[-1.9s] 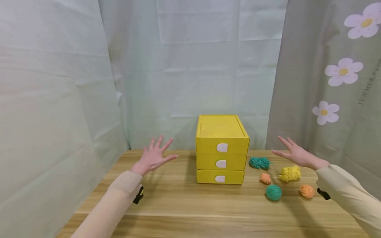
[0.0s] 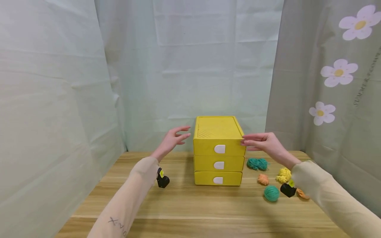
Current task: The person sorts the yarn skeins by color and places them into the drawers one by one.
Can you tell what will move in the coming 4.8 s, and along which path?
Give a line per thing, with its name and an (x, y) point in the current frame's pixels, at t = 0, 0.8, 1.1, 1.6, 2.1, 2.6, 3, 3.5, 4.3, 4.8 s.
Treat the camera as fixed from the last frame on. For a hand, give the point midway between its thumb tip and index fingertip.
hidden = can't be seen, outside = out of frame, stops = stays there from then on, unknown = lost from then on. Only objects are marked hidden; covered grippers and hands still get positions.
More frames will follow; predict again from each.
yellow top drawer with white tab: (220, 148) (220, 148) (220, 148) (220, 148) (220, 149) (220, 149) (221, 150) (221, 152) (221, 154) (222, 155)
right hand: (239, 141) (225, 145) (223, 146) (221, 148) (221, 148) (221, 149) (221, 150) (222, 152) (223, 155) (223, 156)

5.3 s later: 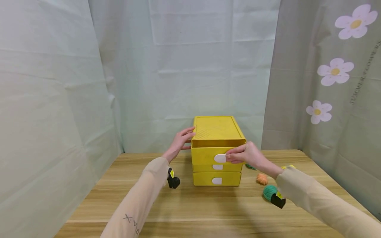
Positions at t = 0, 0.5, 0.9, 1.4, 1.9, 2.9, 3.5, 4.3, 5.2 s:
right hand: (220, 156) (221, 158) (221, 159) (221, 159) (221, 160) (221, 161) (223, 156) (238, 136) (254, 130)

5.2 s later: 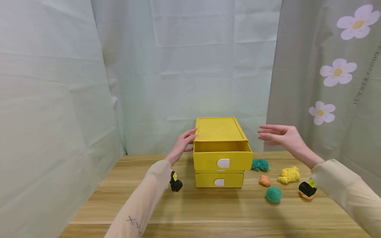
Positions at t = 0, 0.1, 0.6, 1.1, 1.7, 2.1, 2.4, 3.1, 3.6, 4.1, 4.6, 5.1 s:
yellow yarn skein: (289, 175) (289, 175) (289, 175) (289, 175) (289, 175) (289, 175) (289, 175) (289, 175) (289, 174) (288, 175) (288, 174) (285, 165)
right hand: (256, 132) (258, 133) (265, 139) (273, 147) (283, 155) (285, 159) (288, 162) (286, 172) (285, 177) (286, 177) (288, 175) (284, 166)

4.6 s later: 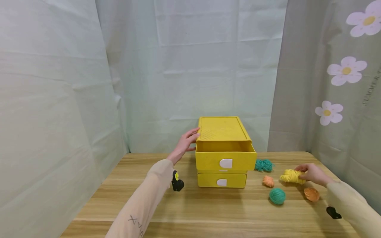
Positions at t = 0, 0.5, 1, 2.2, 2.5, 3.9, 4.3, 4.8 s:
yellow yarn skein: (292, 177) (289, 167) (281, 163) (274, 147) (272, 143) (242, 136) (233, 138) (227, 141)
right hand: (293, 176) (288, 167) (280, 162) (276, 147) (274, 142) (244, 135) (234, 136) (228, 138)

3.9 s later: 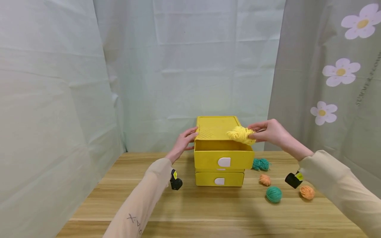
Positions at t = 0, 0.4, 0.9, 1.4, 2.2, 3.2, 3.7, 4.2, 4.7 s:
yellow yarn skein: (241, 136) (232, 137) (226, 140) (226, 150) stops
right hand: (242, 134) (233, 135) (227, 137) (227, 137) (227, 144) (226, 160) (224, 162) (224, 161) (223, 158)

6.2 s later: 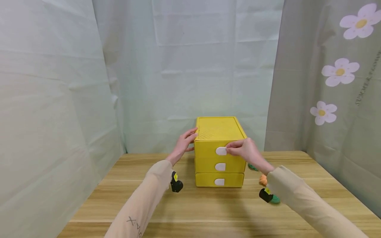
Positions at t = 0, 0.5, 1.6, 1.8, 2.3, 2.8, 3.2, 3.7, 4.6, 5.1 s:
right hand: (219, 150) (219, 150) (222, 155) (222, 157) (221, 162) (220, 165) stops

